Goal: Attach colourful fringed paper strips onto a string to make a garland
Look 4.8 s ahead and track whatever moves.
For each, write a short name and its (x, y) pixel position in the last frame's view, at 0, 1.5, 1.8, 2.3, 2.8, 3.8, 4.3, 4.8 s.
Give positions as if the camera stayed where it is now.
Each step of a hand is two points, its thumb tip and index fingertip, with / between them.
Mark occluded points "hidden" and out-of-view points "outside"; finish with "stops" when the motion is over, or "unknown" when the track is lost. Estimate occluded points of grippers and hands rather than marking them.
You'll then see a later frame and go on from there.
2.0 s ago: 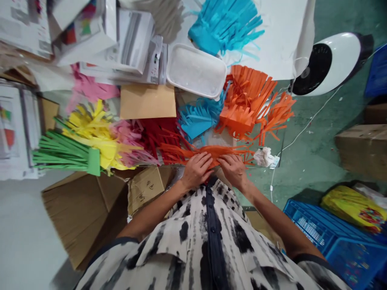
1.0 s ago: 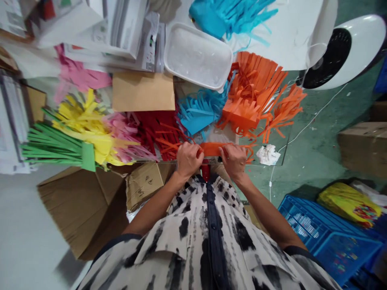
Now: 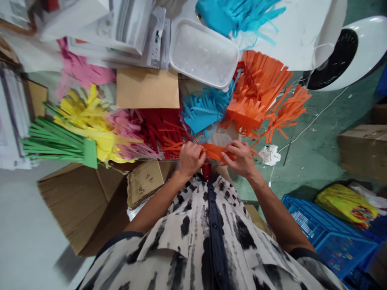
orange fringed paper strip: (214, 151) (223, 148) (223, 146) (221, 148) (224, 146) stops
left hand: (204, 151)/(203, 152) (219, 166)/(224, 151) (217, 166)/(224, 153) (206, 160)/(211, 156) (218, 153)/(223, 150) (216, 144)/(211, 144) (212, 149)/(218, 147) (208, 159)/(216, 149)
right hand: (223, 152)/(224, 154) (227, 162)/(229, 148) (224, 166)/(225, 152) (230, 160)/(226, 150) (230, 153)/(226, 152) (233, 146)/(234, 146) (236, 157)/(231, 146) (236, 155)/(230, 146)

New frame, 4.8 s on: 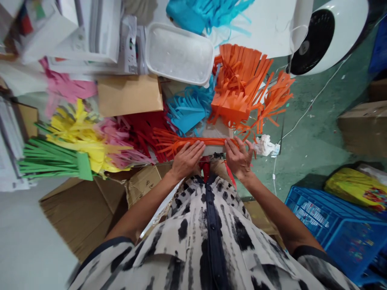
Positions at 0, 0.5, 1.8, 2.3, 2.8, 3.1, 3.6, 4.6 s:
left hand: (202, 157)/(208, 146) (213, 146)/(217, 143) (205, 139)/(200, 139) (197, 145)/(202, 142) (212, 143)/(212, 142) (211, 143)/(211, 142) (206, 139)/(202, 138) (210, 146)/(210, 146)
right hand: (229, 150)/(222, 142) (224, 146)/(219, 141) (230, 140)/(229, 140) (226, 149)/(218, 140) (223, 143)/(219, 141) (222, 140)/(221, 141) (224, 138)/(224, 138) (217, 144)/(213, 142)

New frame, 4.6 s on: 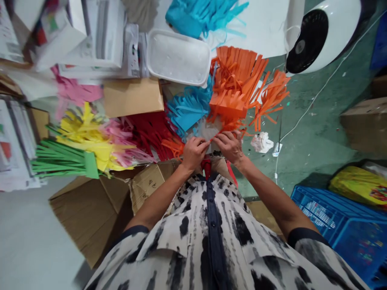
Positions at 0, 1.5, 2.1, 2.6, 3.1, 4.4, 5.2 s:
orange fringed paper strip: (211, 141) (210, 161) (189, 147) (195, 136) (185, 129) (182, 130) (190, 147)
left hand: (209, 144)/(210, 144) (222, 159)/(217, 153) (171, 130)/(165, 128) (199, 127)/(195, 131) (183, 106)/(180, 106) (184, 121)/(186, 124) (198, 140)/(198, 141)
right hand: (216, 142)/(212, 140) (223, 145)/(221, 148) (211, 150)/(206, 151) (190, 120)/(196, 122) (179, 89)/(182, 98) (188, 113)/(188, 118) (200, 139)/(197, 134)

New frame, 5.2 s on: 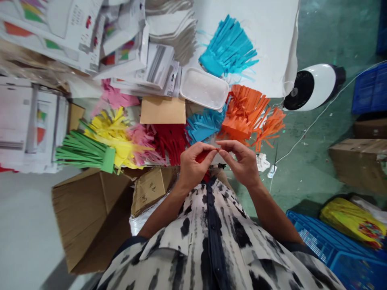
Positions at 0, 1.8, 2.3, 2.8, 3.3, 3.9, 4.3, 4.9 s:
orange fringed paper strip: (207, 156) hidden (274, 122) hidden hidden hidden hidden hidden
small stack of blue fringed paper: (204, 126) (204, 126) (204, 126) (207, 125) (205, 122) (212, 121) (212, 122) (205, 121)
left hand: (218, 152)/(217, 152) (233, 141)/(243, 136) (239, 129)/(251, 121) (203, 145)/(205, 134) (195, 128)/(197, 127) (204, 127)/(206, 127) (209, 132)/(210, 131) (201, 131)/(200, 129)

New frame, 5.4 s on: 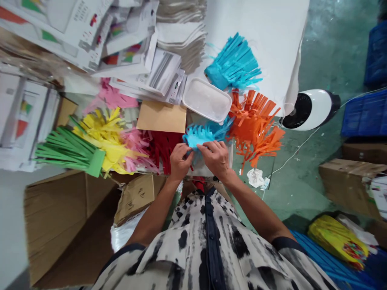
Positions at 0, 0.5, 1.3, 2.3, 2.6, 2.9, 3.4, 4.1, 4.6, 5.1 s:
light blue fringed paper strip: (197, 139) (197, 140) (354, 106) (236, 180) (232, 197) (232, 175) (230, 159) (220, 163) (217, 162) (216, 160)
left hand: (195, 150)/(194, 151) (199, 148)/(200, 146) (201, 143)/(197, 138) (234, 194)/(227, 195) (229, 186)/(222, 188) (223, 188)/(223, 184) (202, 151)/(213, 146) (210, 171)/(216, 169) (212, 164)/(210, 164) (210, 160)/(206, 160)
right hand: (201, 148)/(196, 147) (203, 147)/(197, 145) (371, 136)/(375, 127) (240, 197)/(232, 168) (237, 187)/(241, 189) (243, 163)/(245, 165) (249, 177)/(248, 180) (227, 175)/(220, 173) (224, 163)/(225, 167) (224, 159)/(226, 163)

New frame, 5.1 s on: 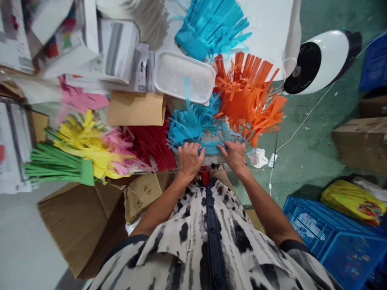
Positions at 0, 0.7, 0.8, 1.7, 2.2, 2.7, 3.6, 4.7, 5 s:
left hand: (204, 148)/(200, 149) (213, 162)/(219, 150) (213, 161)/(217, 148) (200, 162)/(210, 154) (214, 157)/(218, 151) (208, 155)/(210, 151) (205, 147)/(202, 148) (189, 158)/(196, 154) (214, 155)/(218, 151)
right hand: (218, 144)/(222, 149) (218, 143)/(222, 148) (218, 143)/(222, 149) (225, 157)/(218, 152) (222, 152)/(219, 152) (222, 150)/(220, 151) (222, 145)/(224, 143) (225, 154)/(219, 150) (223, 150)/(219, 150)

